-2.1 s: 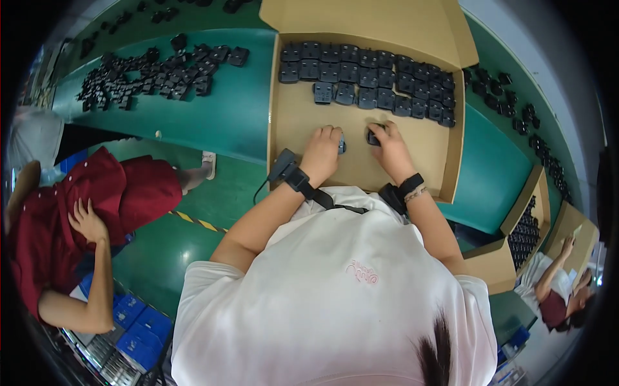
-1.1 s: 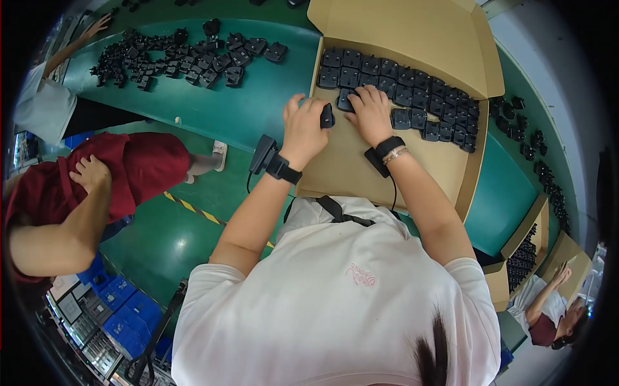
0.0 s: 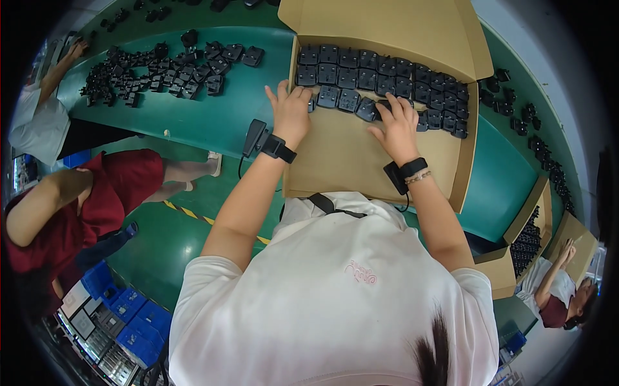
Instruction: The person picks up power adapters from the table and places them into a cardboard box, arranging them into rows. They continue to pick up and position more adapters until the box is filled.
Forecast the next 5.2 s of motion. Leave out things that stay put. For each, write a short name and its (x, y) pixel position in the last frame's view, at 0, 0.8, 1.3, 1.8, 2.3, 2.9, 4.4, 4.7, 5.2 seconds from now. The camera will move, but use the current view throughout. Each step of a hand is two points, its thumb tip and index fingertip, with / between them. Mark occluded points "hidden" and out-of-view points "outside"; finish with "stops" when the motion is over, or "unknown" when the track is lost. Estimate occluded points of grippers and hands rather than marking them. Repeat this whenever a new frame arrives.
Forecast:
black power adapter: (309, 102) (314, 116) (308, 106) (307, 95) stops
black power adapter: (383, 108) (388, 114) (391, 118) (391, 118) (391, 118) (391, 118) (387, 121) (387, 123) hidden
left hand: (300, 108)/(309, 93) (321, 124)/(305, 110) (317, 121)/(298, 101) (319, 104)/(293, 86) (309, 109)/(297, 86) (309, 113)/(303, 94) (322, 109)/(314, 99) (429, 302)/(436, 295) (376, 227)/(391, 209)
right hand: (372, 125)/(377, 105) (372, 116)/(374, 98) (333, 113)/(326, 97) (340, 105)/(330, 97) (339, 105)/(332, 99) (338, 105)/(329, 99) (383, 128)/(382, 119) (385, 128)/(385, 112) (376, 115)/(375, 97)

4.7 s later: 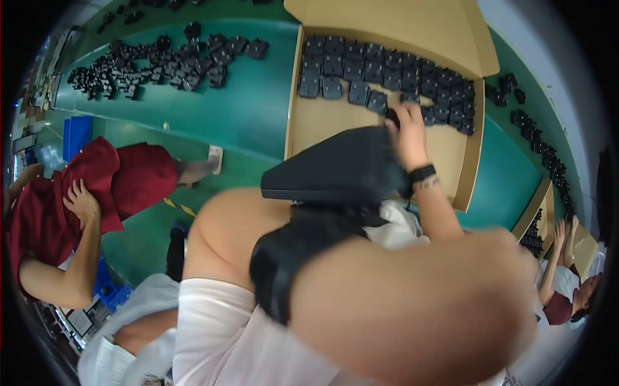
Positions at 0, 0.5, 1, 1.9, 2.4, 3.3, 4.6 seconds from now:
black power adapter: (377, 101) (374, 96) (370, 96) (358, 93) stops
black power adapter: (393, 117) hidden hidden (397, 111) (397, 111) (397, 111) (395, 102)
black power adapter: hidden hidden hidden hidden (473, 77) (358, 149) (366, 167)
black power adapter: hidden hidden hidden (502, 102) (505, 121) (430, 148) (412, 134)
left hand: (442, 304)/(452, 295) (389, 222)/(407, 202) (344, 106)/(349, 84) (494, 119)/(501, 107) (488, 77)/(486, 68) (358, 141)/(357, 137) (389, 113)/(396, 85)
right hand: (390, 123)/(390, 107) (381, 110)/(380, 91) (370, 111)/(370, 93) (497, 114)/(499, 100) (501, 126)/(509, 113) (417, 153)/(428, 136) (405, 122)/(416, 122)

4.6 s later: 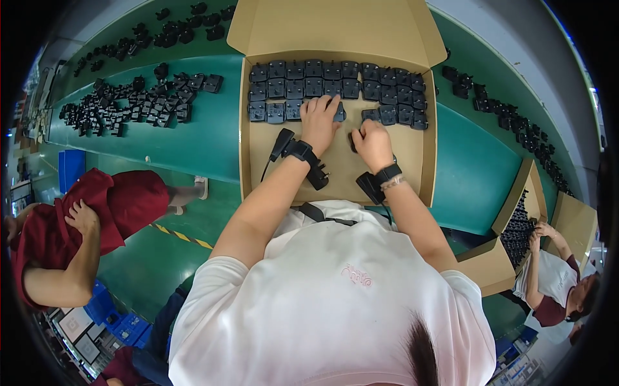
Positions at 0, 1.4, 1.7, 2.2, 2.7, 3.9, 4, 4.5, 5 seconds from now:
black power adapter: (294, 110) (294, 110) (294, 110) (294, 110) hidden (275, 116) (277, 113) (296, 110) (297, 109)
black power adapter: (337, 113) (337, 112) (333, 112) (331, 112) (315, 110) (315, 110) (315, 110) (315, 110) (334, 111)
black power adapter: hidden (352, 132) (352, 118) (350, 111) (336, 111) (336, 111) (336, 111) (351, 108) hidden
black power adapter: (370, 117) (370, 117) (370, 117) (370, 117) (370, 117) (352, 108) (352, 110) hidden hidden
black power adapter: (355, 141) (388, 157) stops
left hand: (337, 125)/(338, 96) (334, 124)/(340, 107) (329, 123)/(336, 107) (327, 127)/(335, 105) (309, 124)/(305, 100) (277, 129)/(272, 108) (279, 127)/(273, 106) (296, 125)/(288, 98) (306, 122)/(300, 101)
right hand: (352, 130)/(363, 128) (354, 144)/(353, 131) (354, 129)/(352, 117) (355, 123)/(354, 106) (384, 131)/(388, 120) (350, 134)/(348, 118) (356, 136)/(355, 120) (352, 128)/(353, 107) (331, 125)/(331, 105)

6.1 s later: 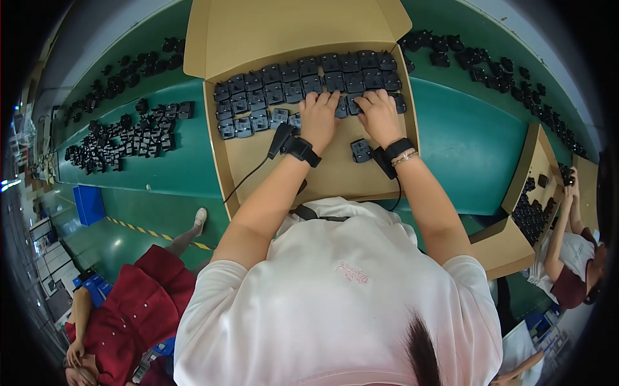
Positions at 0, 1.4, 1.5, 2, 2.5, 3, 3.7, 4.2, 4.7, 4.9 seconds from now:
black power adapter: (361, 151) (361, 151) (361, 151) (361, 151) (361, 151) (361, 151) (394, 162) stops
left hand: (336, 123)/(338, 93) (324, 119)/(324, 103) (321, 120)/(323, 104) (319, 121)/(324, 105) (321, 121)/(326, 106) (340, 143)/(341, 118) (363, 117)/(357, 95) (363, 119)/(357, 98) stops
right hand: (364, 116)/(356, 98) (345, 123)/(336, 102) (344, 123)/(335, 101) (346, 124)/(339, 107) (353, 125)/(348, 107) (384, 161)/(387, 136) (397, 168)/(399, 145) (395, 104)/(390, 93) (389, 97)/(390, 93) (390, 100)/(391, 95)

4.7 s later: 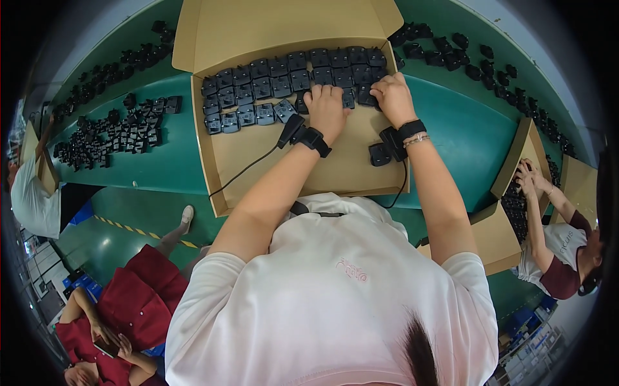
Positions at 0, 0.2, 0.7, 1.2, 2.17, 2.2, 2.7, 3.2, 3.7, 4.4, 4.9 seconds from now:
black power adapter: hidden hidden hidden hidden (329, 107) (329, 108) hidden hidden hidden (311, 102) (310, 104)
black power adapter: (347, 98) (349, 99) (345, 99) (345, 100) (345, 103) (345, 103) (347, 99) (347, 99) (345, 99) (325, 106) (325, 106)
left hand: (347, 112)/(341, 94) (349, 112)/(343, 93) (346, 111)/(340, 93) (368, 105)/(366, 86) (340, 120)/(332, 96) (338, 121)/(329, 97) (346, 110)/(340, 94) (344, 110)/(340, 94) (335, 115)/(330, 93) (323, 121)/(321, 103) (315, 115)/(309, 93)
right hand: (373, 91)/(374, 87) (374, 93)/(375, 88) (410, 115)/(413, 101) (388, 103)/(389, 86) (381, 107)/(382, 94) (378, 107)/(379, 94) (370, 106)/(372, 96) (391, 149)/(390, 130) (379, 166)/(376, 140) (374, 161)/(374, 137) (333, 116)/(327, 93)

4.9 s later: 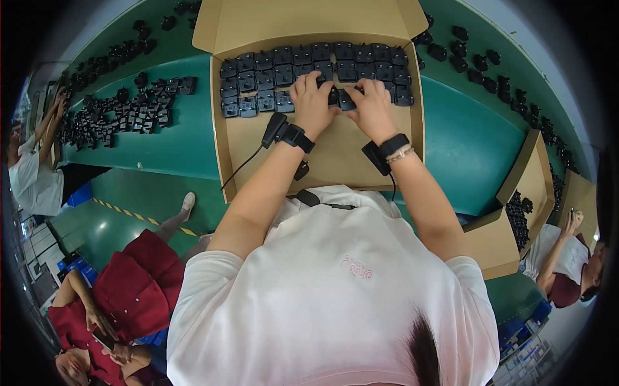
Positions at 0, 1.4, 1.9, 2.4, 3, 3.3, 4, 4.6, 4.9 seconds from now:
black power adapter: (332, 96) (324, 93) (309, 107) (309, 106) (309, 106) (309, 107) (309, 110) (310, 97) (311, 95)
black power adapter: (347, 98) (342, 93) (324, 94) (324, 93) (325, 93) (327, 105) (323, 99) (324, 92) (326, 91)
left hand: (335, 106)/(331, 84) (322, 107)/(323, 90) (312, 121)/(304, 95) stops
right hand: (354, 109)/(350, 86) (349, 114)/(345, 98) (333, 104)/(331, 88) (328, 99)/(324, 92) (331, 96)/(328, 92) (336, 111)/(336, 106) (322, 94)/(330, 94) (326, 99)/(329, 87) (332, 99)/(334, 87)

